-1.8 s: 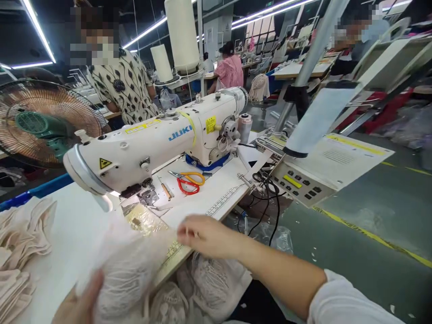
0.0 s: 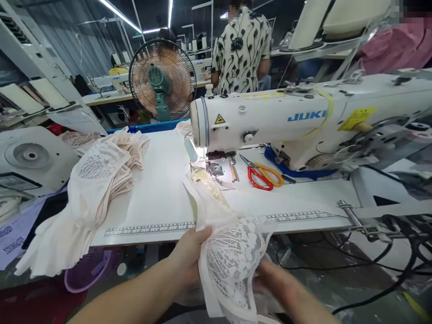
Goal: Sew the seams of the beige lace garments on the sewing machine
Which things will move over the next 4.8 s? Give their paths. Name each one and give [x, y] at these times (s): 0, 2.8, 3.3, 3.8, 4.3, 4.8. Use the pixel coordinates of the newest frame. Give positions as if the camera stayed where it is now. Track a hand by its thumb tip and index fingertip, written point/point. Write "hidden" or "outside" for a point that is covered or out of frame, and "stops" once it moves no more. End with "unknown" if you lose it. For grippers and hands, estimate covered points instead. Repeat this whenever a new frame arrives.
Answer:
beige lace bra: [231, 257] [224, 236] [224, 232] [206, 216] [199, 210] [194, 205]
left hand: [214, 228]/[220, 226] [209, 187]/[209, 179] [205, 180]/[202, 179] [209, 187]/[208, 190] [210, 182]/[208, 188] [211, 181]/[208, 182]

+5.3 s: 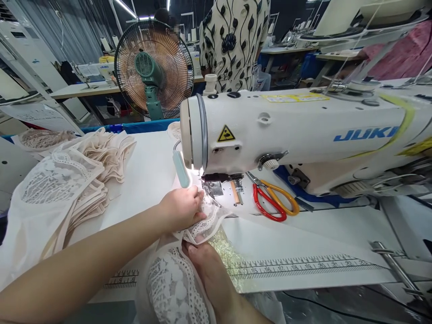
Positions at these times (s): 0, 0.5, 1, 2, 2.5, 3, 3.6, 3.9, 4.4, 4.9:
beige lace bra: [184, 243] [168, 242] [165, 228] [165, 218] [167, 211] [161, 211] [149, 221] [153, 219] [185, 223] [190, 222]
left hand: [205, 215]/[200, 195] [186, 216]/[203, 208] [198, 249]/[208, 237] [194, 208]/[206, 205] [189, 191]/[201, 191] [178, 205]/[184, 210] [179, 197]/[173, 198] [181, 191]/[177, 192] [185, 210]/[191, 208] [188, 212]/[194, 205]
right hand: [191, 244]/[175, 231] [202, 262]/[193, 237] [220, 225]/[215, 230] [220, 226]/[212, 220] [219, 226]/[212, 220] [219, 226]/[212, 221] [189, 257]/[180, 233] [168, 241]/[166, 223] [211, 226]/[207, 233] [216, 220]/[206, 213]

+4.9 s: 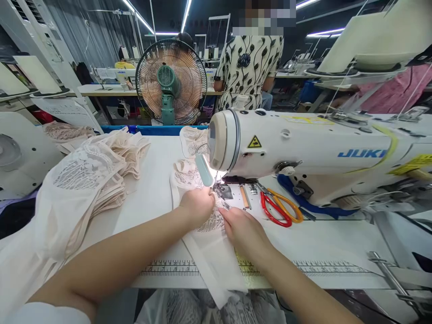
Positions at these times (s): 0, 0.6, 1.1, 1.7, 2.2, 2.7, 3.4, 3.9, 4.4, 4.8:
beige lace bra: [203, 221] [206, 218] [204, 213] [208, 208] [207, 206] [205, 199] [203, 188] [205, 186] [207, 180] [205, 176]
left hand: [201, 211]/[207, 205] [203, 205]/[207, 200] [203, 213]/[204, 200] [199, 216]/[205, 199] [197, 239]/[206, 205] [195, 217]/[200, 190] [195, 201]/[198, 178] [192, 189]/[196, 173] [227, 245]/[222, 238] [222, 246]/[221, 232]
right hand: [229, 220]/[218, 214] [229, 218]/[219, 212] [222, 236]/[216, 227] [204, 244]/[206, 221] [218, 244]/[218, 223] [214, 231]/[216, 212] [211, 223]/[216, 212] [221, 229]/[219, 221] [245, 254]/[230, 247] [238, 248]/[226, 240]

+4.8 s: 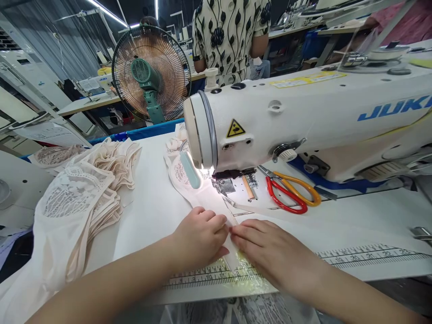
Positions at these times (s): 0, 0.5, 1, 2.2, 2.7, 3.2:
beige lace bra: [189, 180] [181, 169] [176, 158] hidden [172, 150] [172, 150]
beige lace bra: [233, 312] [233, 312] [233, 312] [233, 312] outside outside
left hand: [227, 251]/[224, 233] [212, 220]/[217, 215] [204, 206]/[213, 208] unknown
right hand: [246, 250]/[230, 243] [237, 229]/[224, 223] [228, 221]/[221, 218] [238, 233]/[226, 225] unknown

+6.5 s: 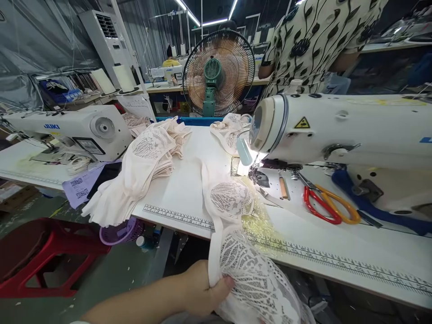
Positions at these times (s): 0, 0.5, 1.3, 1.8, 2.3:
beige lace bra: [233, 238] [241, 236] [259, 247] [262, 251] [259, 260]
left hand: [236, 283]/[252, 282] [216, 205]/[227, 217] [235, 214]/[231, 213] [246, 220]/[238, 230] [245, 220]/[238, 229]

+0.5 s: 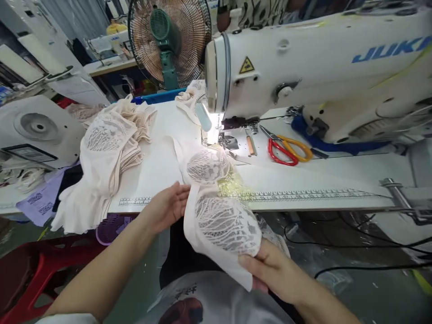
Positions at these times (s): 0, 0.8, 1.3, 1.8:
beige lace bra: [213, 202] [228, 207] [233, 209] [232, 217]
left hand: [185, 181]/[198, 189] [203, 184]/[201, 184] [217, 186]/[213, 198] [216, 187]/[213, 196]
right hand: [235, 256]/[236, 270] [237, 180]/[239, 189] [232, 188]/[247, 194] [234, 184]/[243, 195]

